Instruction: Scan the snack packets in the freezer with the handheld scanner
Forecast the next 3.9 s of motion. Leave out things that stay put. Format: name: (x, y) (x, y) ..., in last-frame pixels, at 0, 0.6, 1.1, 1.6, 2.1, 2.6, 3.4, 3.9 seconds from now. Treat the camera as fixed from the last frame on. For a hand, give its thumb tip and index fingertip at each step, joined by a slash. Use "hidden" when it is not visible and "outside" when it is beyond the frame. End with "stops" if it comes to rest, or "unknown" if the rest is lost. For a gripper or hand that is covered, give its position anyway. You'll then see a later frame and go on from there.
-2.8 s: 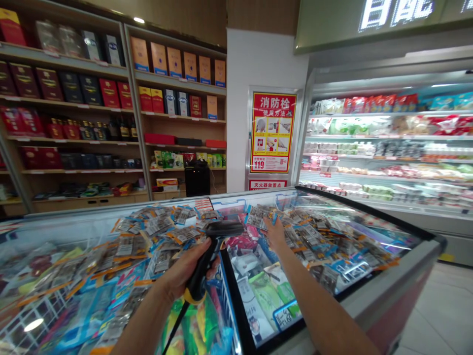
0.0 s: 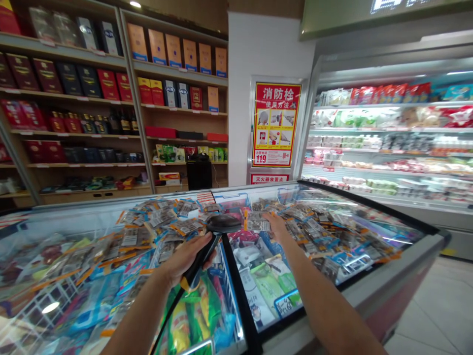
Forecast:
black and yellow barcode scanner: (211, 240) (203, 236) (194, 233) (192, 231) (176, 248) (188, 244) (185, 244) (173, 242)
orange-edged snack packet: hidden (264, 218) (290, 211) hidden hidden hidden hidden hidden
orange-edged snack packet: hidden hidden hidden (218, 229) (236, 222) (245, 217) hidden hidden
left hand: (214, 235)/(215, 251) (204, 229)/(208, 244) (196, 224)/(201, 241) (194, 224)/(199, 240) (177, 238)/(182, 257) (188, 239)/(192, 259) (185, 239)/(191, 252) (173, 234)/(181, 246)

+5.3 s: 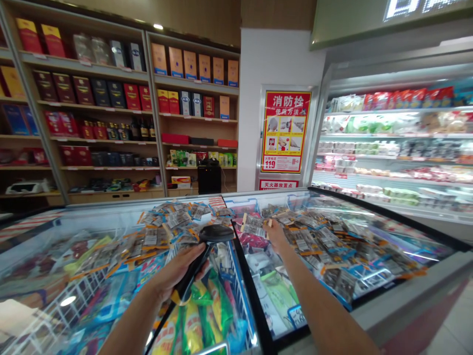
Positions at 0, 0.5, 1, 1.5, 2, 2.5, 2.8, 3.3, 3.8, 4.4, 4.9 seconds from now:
black and yellow barcode scanner: (205, 249) (204, 249) (200, 247) (250, 228) (255, 243) (248, 249) (248, 250) (297, 222) (319, 226) (304, 229) (299, 232)
orange-edged snack packet: (255, 226) (277, 221) (298, 217) hidden hidden hidden hidden hidden hidden hidden hidden
orange-edged snack packet: hidden hidden hidden hidden (193, 236) (199, 219) (197, 220) (241, 221) (273, 224) stops
left hand: (208, 245)/(207, 262) (206, 244)/(206, 260) (202, 239)/(205, 257) (255, 231)/(253, 224) (197, 231)/(190, 233) (195, 234)/(192, 227) (194, 234)/(191, 227) (233, 232)/(232, 224) (258, 230)/(259, 228) (215, 225)/(215, 225) (224, 224)/(222, 223)

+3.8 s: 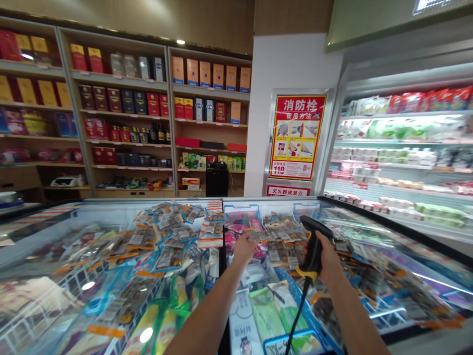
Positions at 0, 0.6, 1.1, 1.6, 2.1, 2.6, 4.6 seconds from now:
black and yellow barcode scanner: (314, 244) (294, 246) (287, 249) (280, 254) (284, 251) (285, 251) (273, 261)
blue-edged snack packet: hidden hidden (218, 222) (228, 220) (238, 229) (241, 233) hidden
left hand: (248, 240)/(250, 238) (205, 230)/(206, 230) (215, 230)/(213, 229) (226, 234)/(228, 225) (230, 242)/(236, 234) (232, 242)/(239, 233) unknown
right hand: (313, 233)/(308, 237) (293, 235)/(287, 240) (286, 236)/(276, 240) (278, 240)/(271, 252) (282, 238)/(274, 246) (283, 238)/(273, 243) (267, 249)/(265, 262)

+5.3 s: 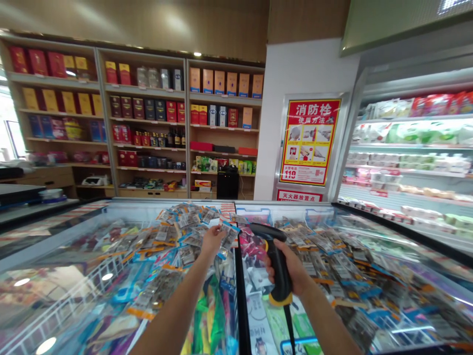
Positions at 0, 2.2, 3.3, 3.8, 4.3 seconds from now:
black and yellow barcode scanner: (276, 254) (324, 235) (304, 243) (306, 243) (288, 256)
blue-edged snack packet: (225, 234) (266, 232) hidden hidden hidden
blue-edged snack packet: hidden hidden hidden (251, 225) (251, 236)
left hand: (225, 231)/(225, 229) (267, 233)/(267, 226) unknown
right hand: (272, 240)/(265, 254) (319, 224)/(315, 229) (302, 230)/(296, 235) (304, 230)/(296, 235) (285, 239)/(279, 248)

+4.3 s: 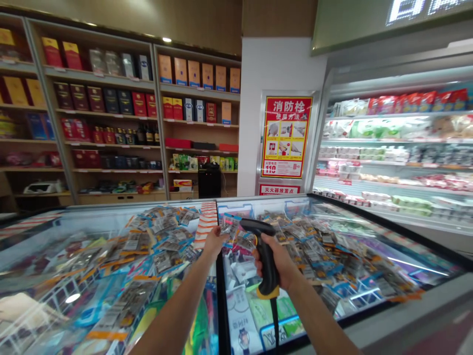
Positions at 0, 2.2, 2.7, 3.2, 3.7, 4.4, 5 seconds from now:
black and yellow barcode scanner: (265, 249) (318, 255) (252, 263) (228, 276) (253, 270) (274, 266) (300, 258)
orange-edged dark snack packet: (126, 306) (126, 306) (126, 306) (147, 293) (214, 241) (237, 241) (246, 236)
right hand: (262, 234)/(256, 243) (314, 241)/(311, 249) (251, 247)/(246, 259) (226, 257)/(220, 270) (250, 250)/(245, 265) (270, 247)/(263, 262) (297, 240)/(292, 249)

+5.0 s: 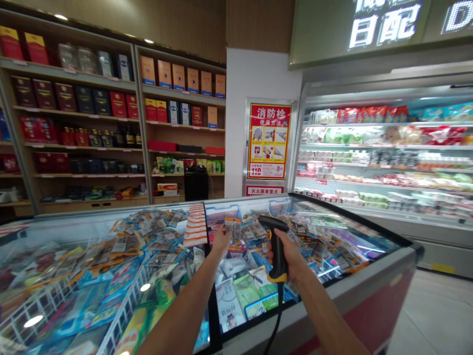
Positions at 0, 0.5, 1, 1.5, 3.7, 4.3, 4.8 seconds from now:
black and yellow barcode scanner: (276, 244) (265, 247) (253, 251) (234, 258) (274, 248) (241, 254) (215, 271)

